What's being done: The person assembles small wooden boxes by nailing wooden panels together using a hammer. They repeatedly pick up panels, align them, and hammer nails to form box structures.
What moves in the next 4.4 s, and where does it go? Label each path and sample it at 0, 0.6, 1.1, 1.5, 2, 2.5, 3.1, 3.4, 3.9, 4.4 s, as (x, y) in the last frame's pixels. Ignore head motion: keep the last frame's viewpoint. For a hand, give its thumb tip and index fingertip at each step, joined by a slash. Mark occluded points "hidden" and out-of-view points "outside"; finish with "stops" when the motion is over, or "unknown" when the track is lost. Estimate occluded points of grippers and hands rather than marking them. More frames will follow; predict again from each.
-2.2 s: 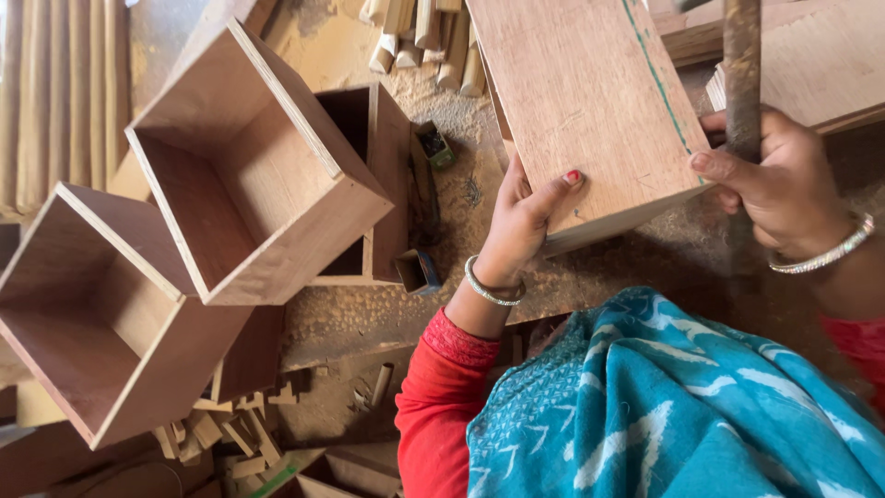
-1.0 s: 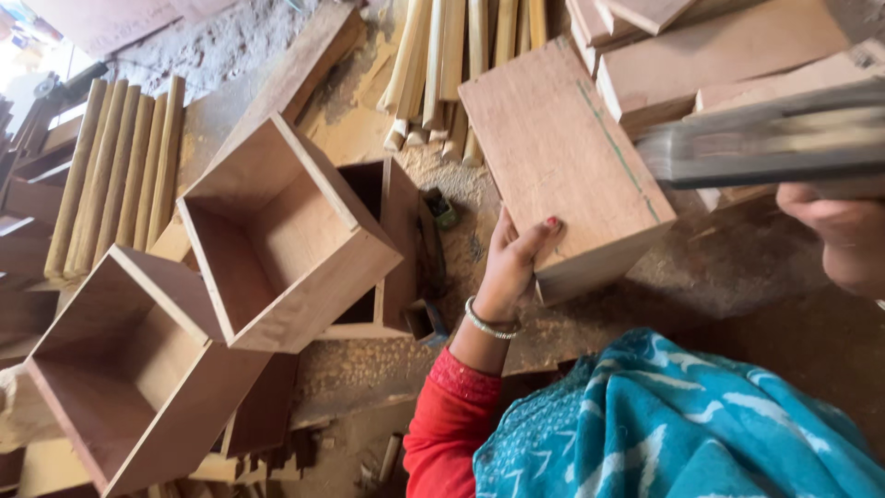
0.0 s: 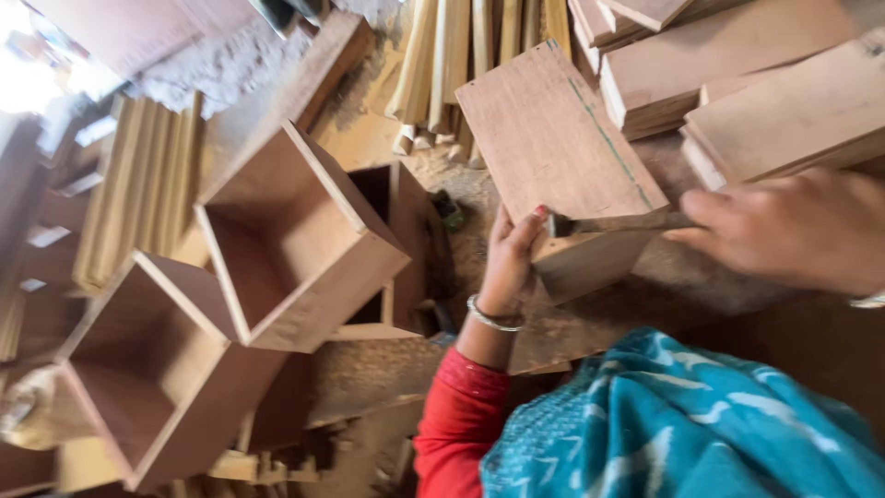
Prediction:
hammer: (650, 224) (782, 235) (758, 251) (735, 242) (726, 222) (714, 214) (724, 195) (715, 190) (699, 205) (693, 211)
left hand: (536, 209)/(531, 183) (500, 254)/(472, 241) (486, 245)/(476, 242) (485, 247)/(479, 247) (450, 245)/(447, 244) (393, 299)/(396, 292) (605, 240)/(611, 226) (598, 235)/(606, 222) (605, 237)/(614, 231) (607, 241)/(612, 231)
right hand: (676, 245)/(708, 215) (780, 268)/(776, 301) (750, 281)/(748, 307) (731, 274)/(726, 303) (719, 255)/(718, 280) (719, 242)/(715, 267) (721, 221)/(720, 245) (718, 222)/(717, 242) (731, 240)/(738, 218) (749, 242)/(771, 217)

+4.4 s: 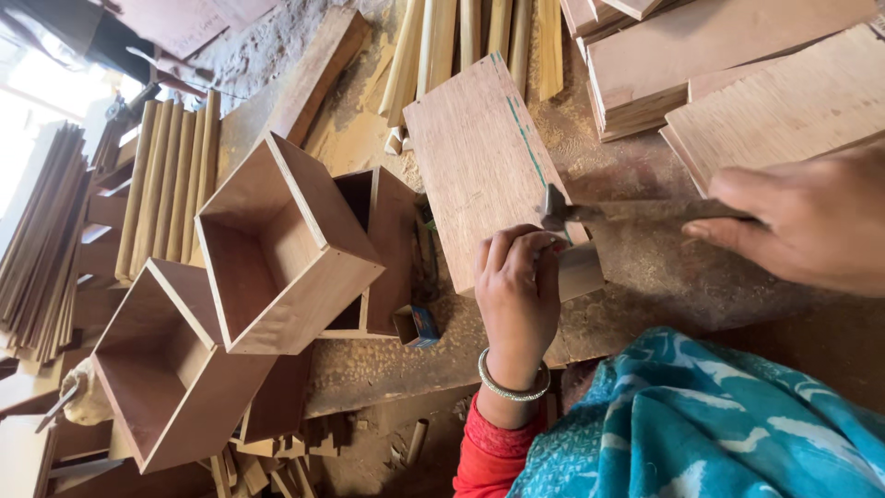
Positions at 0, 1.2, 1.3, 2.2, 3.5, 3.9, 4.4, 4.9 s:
plywood box frame with green line: (495, 173) (473, 200) (480, 192) (479, 181) (484, 187) (485, 180) (479, 184) (490, 203)
hammer: (650, 212) (653, 213) (656, 234) (637, 240) (700, 139) (726, 63) (615, 232) (621, 237)
left hand: (546, 249)/(548, 239) (564, 249)/(483, 282) (565, 252)/(501, 279) (563, 249)/(518, 274) (565, 251)/(509, 276) (565, 247)/(502, 268) (567, 257)/(500, 275) (574, 258)/(502, 286)
right hand: (704, 243)/(731, 215) (676, 242)/(682, 271) (669, 257)/(676, 286) (659, 257)/(673, 294) (678, 243)/(694, 226) (653, 257)/(676, 226) (659, 265)/(676, 231) (661, 260)/(677, 221)

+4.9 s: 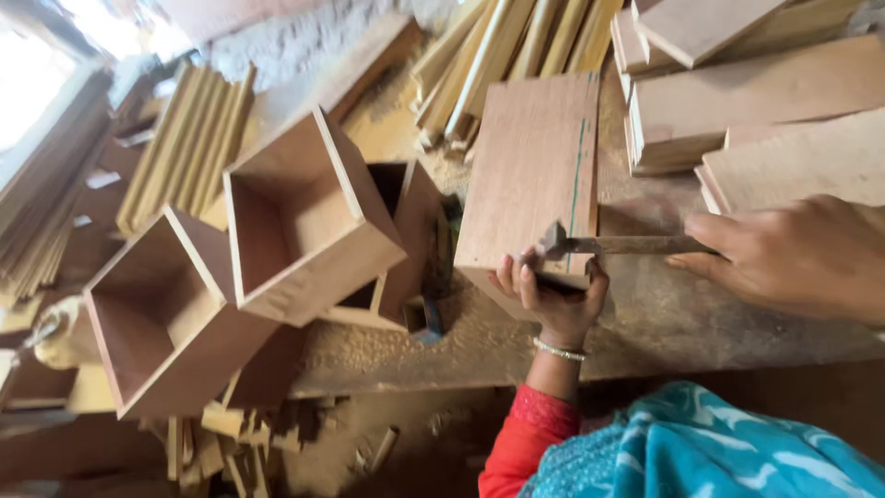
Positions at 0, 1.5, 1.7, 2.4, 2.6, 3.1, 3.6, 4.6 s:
plywood box frame with green line: (531, 187) (531, 188) (538, 191) (584, 259) (576, 257) (579, 240) (577, 234) (585, 240)
hammer: (643, 245) hidden hidden (802, 337) (819, 338) (878, 286) (818, 256) (793, 241)
left hand: (591, 260)/(525, 267) (524, 279)/(510, 268) (520, 286)/(501, 278) (629, 363)/(592, 348) (616, 359)/(580, 342) (621, 314)/(596, 306) (621, 310)/(595, 300) (628, 315)/(609, 307)

